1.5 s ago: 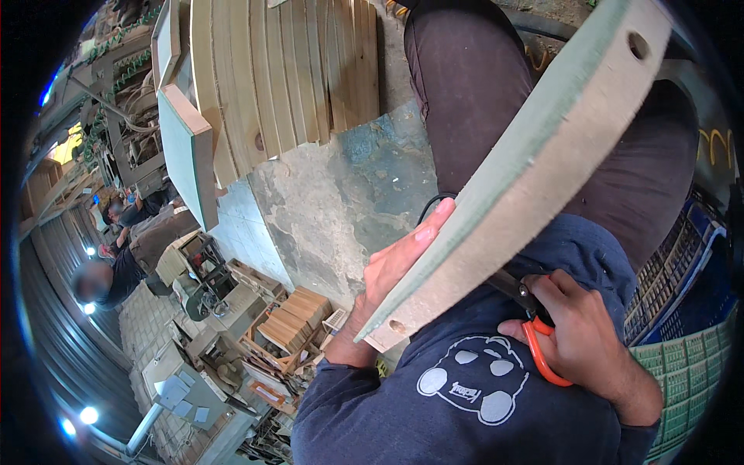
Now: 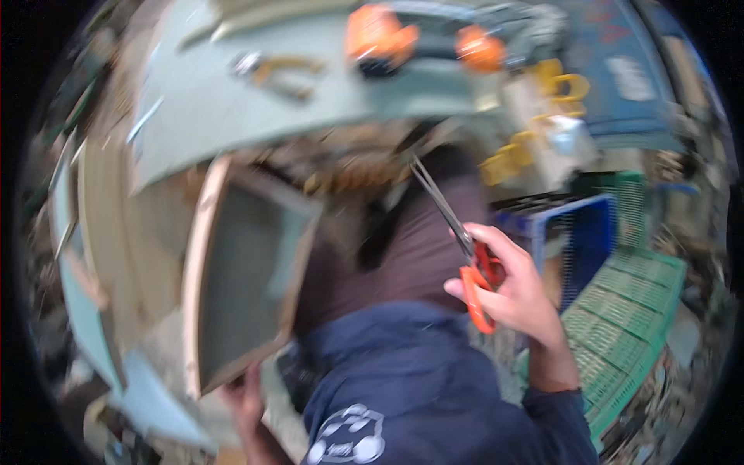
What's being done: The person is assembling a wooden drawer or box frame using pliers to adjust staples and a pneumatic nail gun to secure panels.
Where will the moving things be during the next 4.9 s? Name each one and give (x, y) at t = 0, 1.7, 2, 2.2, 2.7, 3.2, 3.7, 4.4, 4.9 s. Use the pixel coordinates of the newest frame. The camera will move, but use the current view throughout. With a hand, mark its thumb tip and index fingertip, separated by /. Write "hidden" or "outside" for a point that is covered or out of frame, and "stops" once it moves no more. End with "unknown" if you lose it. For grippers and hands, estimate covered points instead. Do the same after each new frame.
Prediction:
wooden frame with green panel: (246, 273) (230, 277) (221, 296) (229, 284) (224, 279) (221, 278) (220, 281) (237, 290) (247, 305)
yellow-handled pliers: (274, 72) (274, 72) (274, 72) (287, 59) (291, 36) (330, 13) (325, 294) (311, 332) (326, 337)
left hand: (250, 368)/(236, 356) (230, 341)/(221, 322) (227, 358)/(214, 334) (234, 364)/(216, 340) (225, 364)/(199, 338) (215, 358)/(194, 330) (217, 363)/(194, 336) (238, 380)/(222, 354) (249, 384)/(220, 352)

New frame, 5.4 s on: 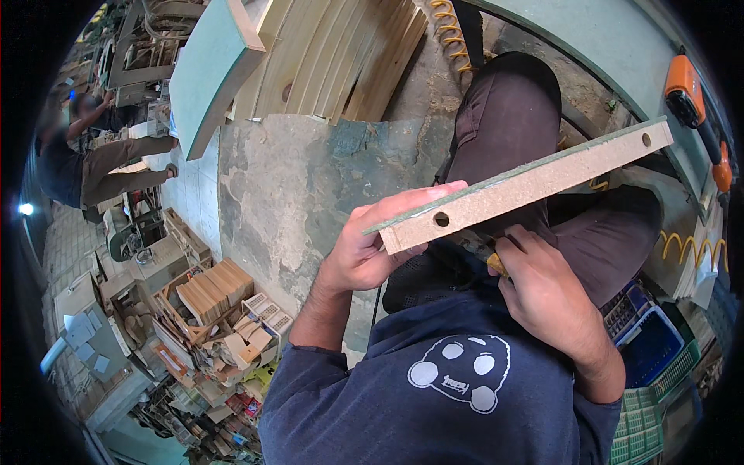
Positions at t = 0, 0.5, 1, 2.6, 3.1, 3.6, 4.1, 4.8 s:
wooden frame with green panel: (523, 186) (527, 202) (497, 137) (494, 142) (494, 146) (496, 148) (505, 154) (490, 150)
yellow-handled pliers: (488, 258) (493, 264) (480, 237) (475, 241) (476, 242) (478, 241) (478, 242) (524, 245)
left hand: (430, 249)/(440, 193) (437, 255)/(451, 203) (412, 235)/(412, 185) (415, 225)/(411, 186) (420, 222)/(415, 188) (426, 227)/(421, 193) (431, 235)/(429, 197) (422, 222)/(413, 182)
right hand: (506, 279)/(501, 254) (509, 272)/(506, 255) (504, 262)/(507, 243) (494, 265)/(496, 245) (496, 262)/(498, 244) (498, 265)/(498, 247) (500, 268)/(502, 248) (529, 271)/(530, 251)

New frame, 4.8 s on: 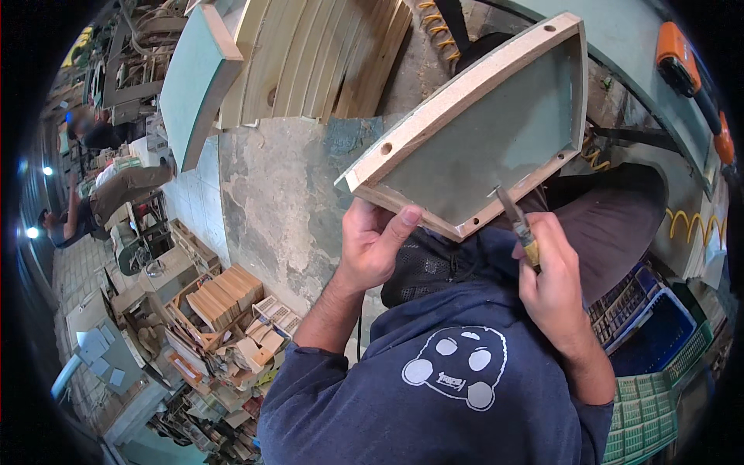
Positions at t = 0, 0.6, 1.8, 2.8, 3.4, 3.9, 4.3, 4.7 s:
wooden frame with green panel: (474, 134) (478, 126) (505, 180) (512, 168) (483, 167) (487, 118) (448, 83) (449, 43)
yellow-handled pliers: (522, 230) (633, 208) (592, 257) (612, 231) (568, 247) (619, 164) outside (591, 5)
left hand: (409, 212)/(399, 173) (402, 153)/(384, 106) (428, 162)/(428, 147) (429, 174)/(438, 147) (424, 159)/(425, 145) (393, 143)/(402, 128) (359, 131)/(366, 118) (357, 94)/(369, 79)
right hand: (527, 257)/(526, 235) (628, 196)/(620, 177) (544, 296)/(560, 264) (574, 264)/(576, 233) (532, 283)/(545, 258) (600, 205)/(593, 182) (585, 2)/(606, 15) unknown

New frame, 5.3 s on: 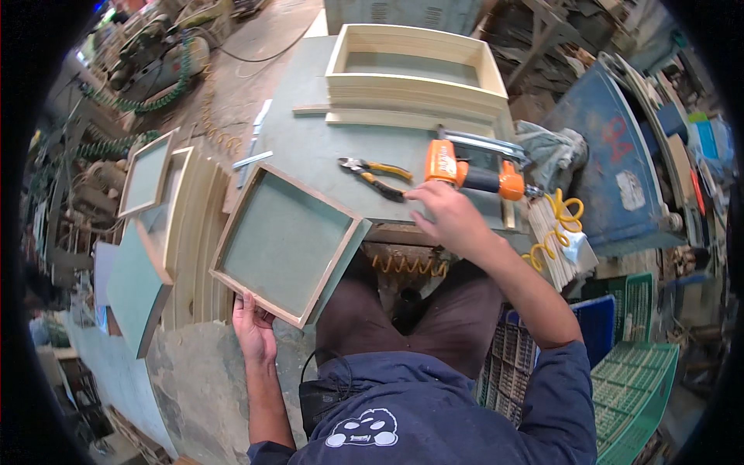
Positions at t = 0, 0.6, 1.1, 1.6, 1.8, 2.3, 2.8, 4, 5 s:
wooden frame with green panel: (287, 244) (261, 252) (285, 238) (301, 221) (296, 203) (299, 195) (328, 202) (313, 192) (310, 189)
yellow-handled pliers: (374, 176) (510, 143) (685, 232) hidden hidden hidden hidden hidden hidden
orange pneumatic nail gun: (471, 171) (471, 171) (471, 171) (471, 171) (471, 171) (463, 166) (495, 172) (310, 200) (317, 190)
left hand: (243, 295)/(248, 285) (231, 297)/(248, 297) (243, 276)/(250, 265) (254, 267)/(254, 258) (262, 246)/(258, 234) (291, 237)/(290, 221) (323, 248)/(296, 236) (330, 223)/(339, 227) (333, 215)/(342, 220)
right hand: (416, 216)/(411, 189) (515, 166)/(518, 137) (695, 242)/(691, 237) unknown

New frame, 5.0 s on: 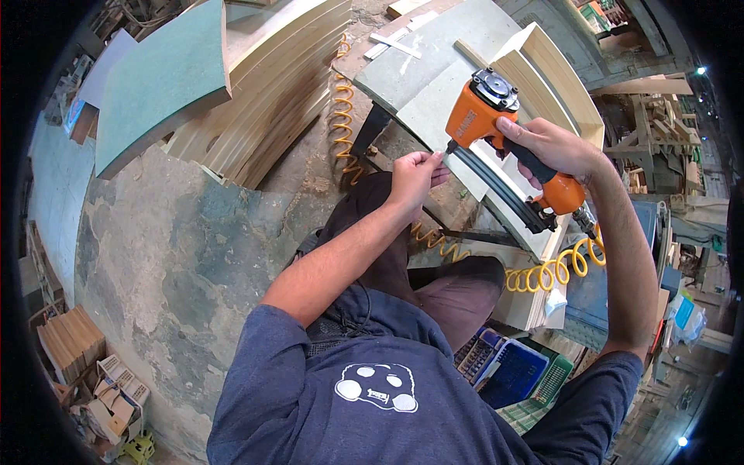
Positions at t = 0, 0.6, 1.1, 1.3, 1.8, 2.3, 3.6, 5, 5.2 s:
wooden frame with green panel: (439, 116) (440, 116) (438, 116) (437, 117) (435, 113) (462, 129) (526, 109) (470, 213) (483, 200)
orange pneumatic nail gun: (508, 139) (509, 139) (509, 138) (508, 139) (508, 136) (583, 173) (531, 184) (525, 192) (525, 192)
left hand: (439, 152)/(441, 162) (443, 150)/(444, 158) (443, 149)/(444, 158) (443, 150)/(443, 159) (442, 148)/(442, 157) (438, 160)/(438, 159) (510, 213)/(511, 200) (498, 259)/(507, 250) (488, 249)/(485, 238)
right hand: (501, 123)/(516, 162) (502, 122)/(514, 156) (501, 122)/(518, 161) (500, 123)/(517, 161) (494, 124)/(511, 161) (605, 166)/(580, 186) (513, 193)/(538, 170) (489, 292)/(498, 251) (483, 282)/(497, 247)

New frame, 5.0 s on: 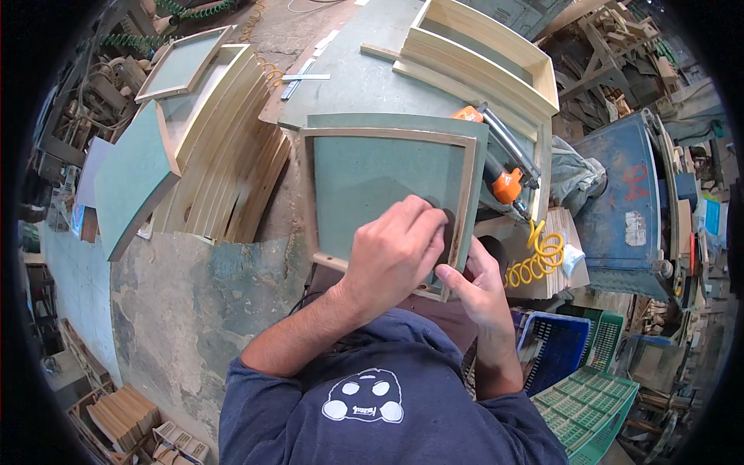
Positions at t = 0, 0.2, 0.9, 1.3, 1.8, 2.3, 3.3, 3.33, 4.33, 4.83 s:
wooden frame with green panel: (393, 198) (405, 181) (355, 129) (366, 113) (371, 107) (372, 105) (371, 109) (372, 108) (358, 110) (353, 112)
orange pneumatic nail gun: (498, 160) (498, 160) (498, 160) (498, 160) (498, 160) (498, 160) (450, 92) (444, 93) (418, 102) (409, 100)
left hand: (435, 233)/(438, 220) (420, 226)/(416, 216) (337, 180)/(339, 157) (348, 161)/(352, 152) (355, 149)/(362, 153) (361, 144)/(366, 148) stops
right hand: (442, 269)/(444, 225) (437, 261)/(443, 222) (407, 198)/(377, 163) (390, 170)/(372, 146) (392, 167)/(369, 146) (403, 155)/(394, 130) (448, 100)/(468, 116) (436, 84)/(460, 115) (391, 80)/(432, 115) (380, 78)/(422, 111)

